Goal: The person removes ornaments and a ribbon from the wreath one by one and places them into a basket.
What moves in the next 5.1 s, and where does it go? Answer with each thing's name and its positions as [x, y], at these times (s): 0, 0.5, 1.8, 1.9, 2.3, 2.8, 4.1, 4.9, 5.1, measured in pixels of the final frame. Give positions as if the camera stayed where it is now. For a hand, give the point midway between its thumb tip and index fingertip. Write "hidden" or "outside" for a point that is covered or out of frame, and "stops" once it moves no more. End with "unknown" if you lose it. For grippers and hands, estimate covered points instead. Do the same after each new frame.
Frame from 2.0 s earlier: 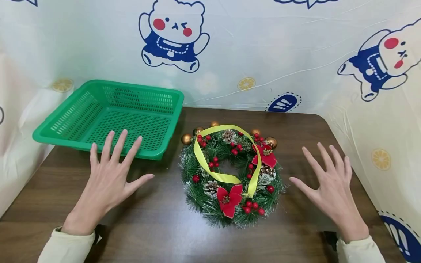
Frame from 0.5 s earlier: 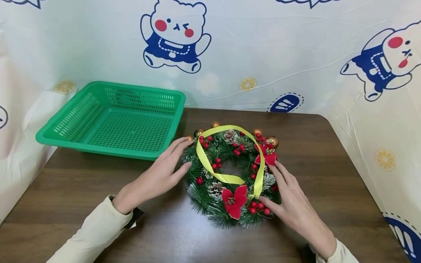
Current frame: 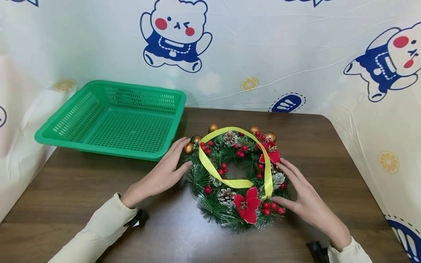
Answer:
matte gold ball ornament: [189, 148] [188, 150] [187, 167] [188, 167] [189, 166] [192, 165] [191, 155] [201, 156] [200, 162]
shiny bronze ball ornament: [196, 141] [197, 140] [194, 151] stops
left hand: [185, 150] [186, 150] [186, 170] [187, 170] [188, 168] [190, 167] [190, 158] [199, 158] [200, 163]
right hand: [268, 182] [270, 179] [276, 174] stops

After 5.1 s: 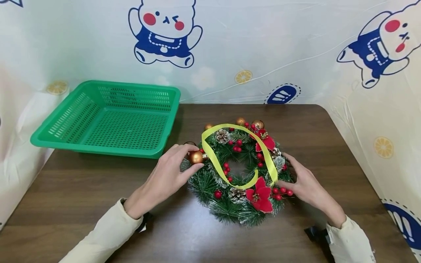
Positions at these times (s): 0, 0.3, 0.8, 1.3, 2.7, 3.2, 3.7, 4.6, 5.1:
matte gold ball ornament: [196, 157] [199, 160] [199, 159] [193, 144] [132, 120] [132, 122] [156, 139] stops
left hand: [196, 159] [197, 163] [196, 162] [189, 147] [128, 121] [126, 123] [129, 125] [136, 128] [162, 137]

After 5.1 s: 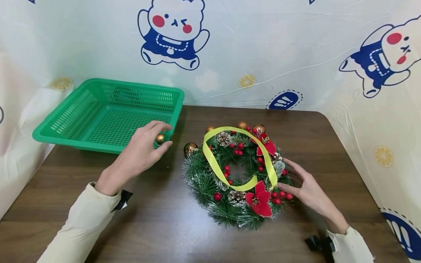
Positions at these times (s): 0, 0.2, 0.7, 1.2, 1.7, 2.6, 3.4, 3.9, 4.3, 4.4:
left hand: [165, 136] [173, 137] [195, 145] [185, 144] [187, 149] [189, 143] [192, 144] [189, 151] stops

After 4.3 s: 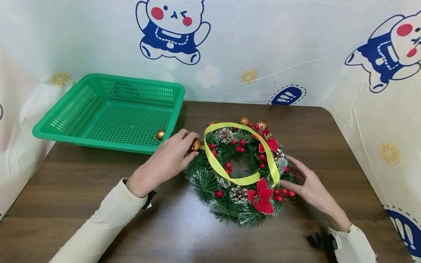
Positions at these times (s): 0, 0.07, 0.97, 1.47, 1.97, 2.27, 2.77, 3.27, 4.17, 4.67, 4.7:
shiny bronze ball ornament: [195, 145] [196, 145] [198, 136] [201, 136] [205, 134] [205, 136] [207, 137] [204, 134] [207, 134] [203, 136] [203, 136]
left hand: [192, 147] [192, 146] [192, 138] [198, 136] [201, 135] [202, 138] [206, 136] [203, 136] [206, 133] [203, 137] [203, 137]

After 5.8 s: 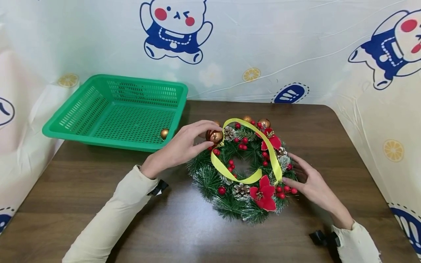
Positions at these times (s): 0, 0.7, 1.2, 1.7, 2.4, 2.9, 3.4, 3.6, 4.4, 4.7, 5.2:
shiny bronze ball ornament: [215, 136] [189, 118] [172, 116] [174, 123] [147, 115] [137, 112] [137, 118] [155, 142] stops
left hand: [211, 137] [187, 120] [170, 118] [173, 124] [140, 115] [131, 112] [132, 118] [132, 118] [138, 113] [150, 114] [165, 117]

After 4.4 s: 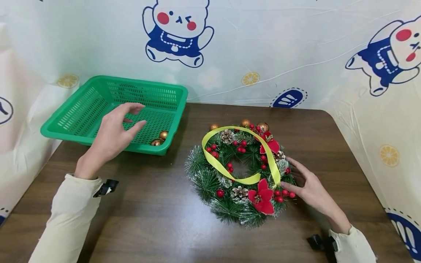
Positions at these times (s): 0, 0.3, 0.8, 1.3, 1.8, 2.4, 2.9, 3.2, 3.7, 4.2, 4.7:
green Christmas wreath with yellow ribbon: [240, 175] [240, 175] [240, 175] [240, 174] [242, 175] [242, 181] [243, 187] stops
glittery gold ball ornament: [214, 128] [214, 128] [214, 128] [214, 128] [215, 129] [213, 135] [211, 143] [211, 142] [208, 146] [206, 143] [204, 136]
left hand: [138, 115] [151, 115] [166, 119] [188, 123] [196, 126] [203, 132] [202, 136] [204, 140] [204, 146] [201, 144] [201, 137]

